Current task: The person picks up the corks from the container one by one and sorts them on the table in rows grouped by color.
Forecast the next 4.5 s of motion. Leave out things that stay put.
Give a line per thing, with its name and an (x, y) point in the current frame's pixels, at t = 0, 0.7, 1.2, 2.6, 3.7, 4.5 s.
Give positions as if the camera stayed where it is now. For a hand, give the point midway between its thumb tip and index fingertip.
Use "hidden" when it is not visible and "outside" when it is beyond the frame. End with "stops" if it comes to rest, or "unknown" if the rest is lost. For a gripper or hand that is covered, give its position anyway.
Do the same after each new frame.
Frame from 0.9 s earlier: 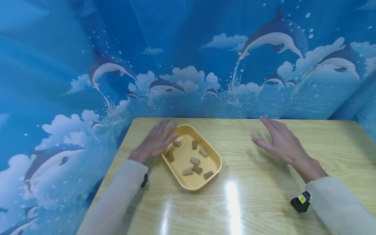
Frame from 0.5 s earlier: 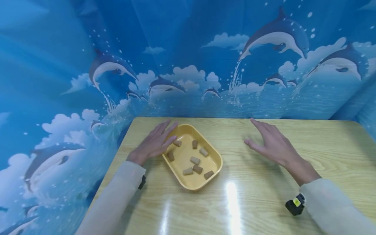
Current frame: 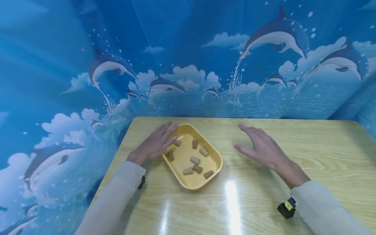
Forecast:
right hand: (237, 134) (223, 140) (213, 143) (196, 151) (193, 155) (192, 160)

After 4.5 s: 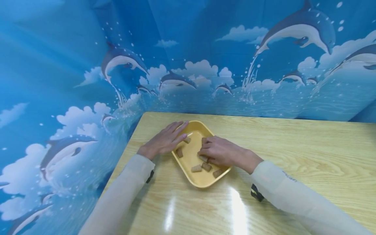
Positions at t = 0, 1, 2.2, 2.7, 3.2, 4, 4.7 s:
light tan cork: (203, 158) (204, 155) (220, 144) (230, 139) (238, 140) (248, 144) (252, 147)
right hand: (201, 158) (203, 156) (219, 144) (229, 140) (237, 142) (247, 145) (251, 147)

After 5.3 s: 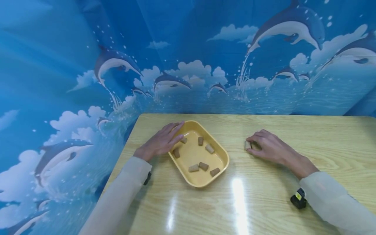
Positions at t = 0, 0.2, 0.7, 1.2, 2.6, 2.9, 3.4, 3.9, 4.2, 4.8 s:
right hand: (247, 146) (247, 146) (246, 146) (246, 145) (226, 140) (221, 140) (217, 141) (210, 144) (205, 146) (198, 151)

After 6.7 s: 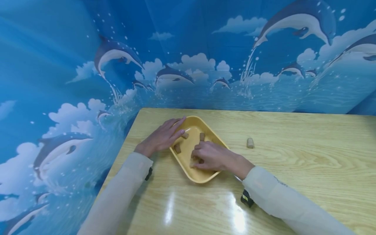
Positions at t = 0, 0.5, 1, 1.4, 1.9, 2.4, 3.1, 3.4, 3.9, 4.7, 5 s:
light tan cork: (193, 163) (193, 163) (194, 164) (195, 165) (195, 164) (195, 164) (197, 158) (199, 156) (205, 150) (216, 143) (223, 140)
right hand: (193, 164) (192, 165) (191, 166) (192, 165) (195, 165) (194, 165) (196, 159) (198, 156) (203, 152) (214, 144) (221, 141)

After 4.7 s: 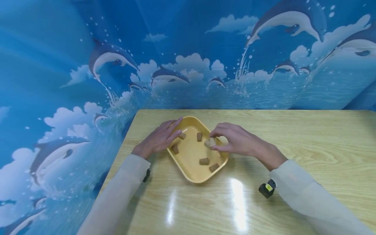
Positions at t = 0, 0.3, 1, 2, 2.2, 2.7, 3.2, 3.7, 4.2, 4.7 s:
light tan cork: (212, 142) (219, 139) (235, 136) (254, 138) (255, 138) (256, 140) stops
right hand: (211, 144) (217, 140) (233, 137) (252, 138) (254, 139) stops

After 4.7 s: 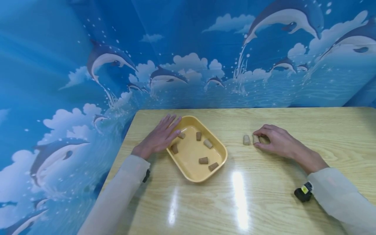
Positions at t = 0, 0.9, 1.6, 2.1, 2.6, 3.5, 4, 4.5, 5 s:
right hand: (253, 140) (253, 140) (248, 134) (234, 132) (220, 133) (206, 140) (203, 140) (202, 143) (201, 143)

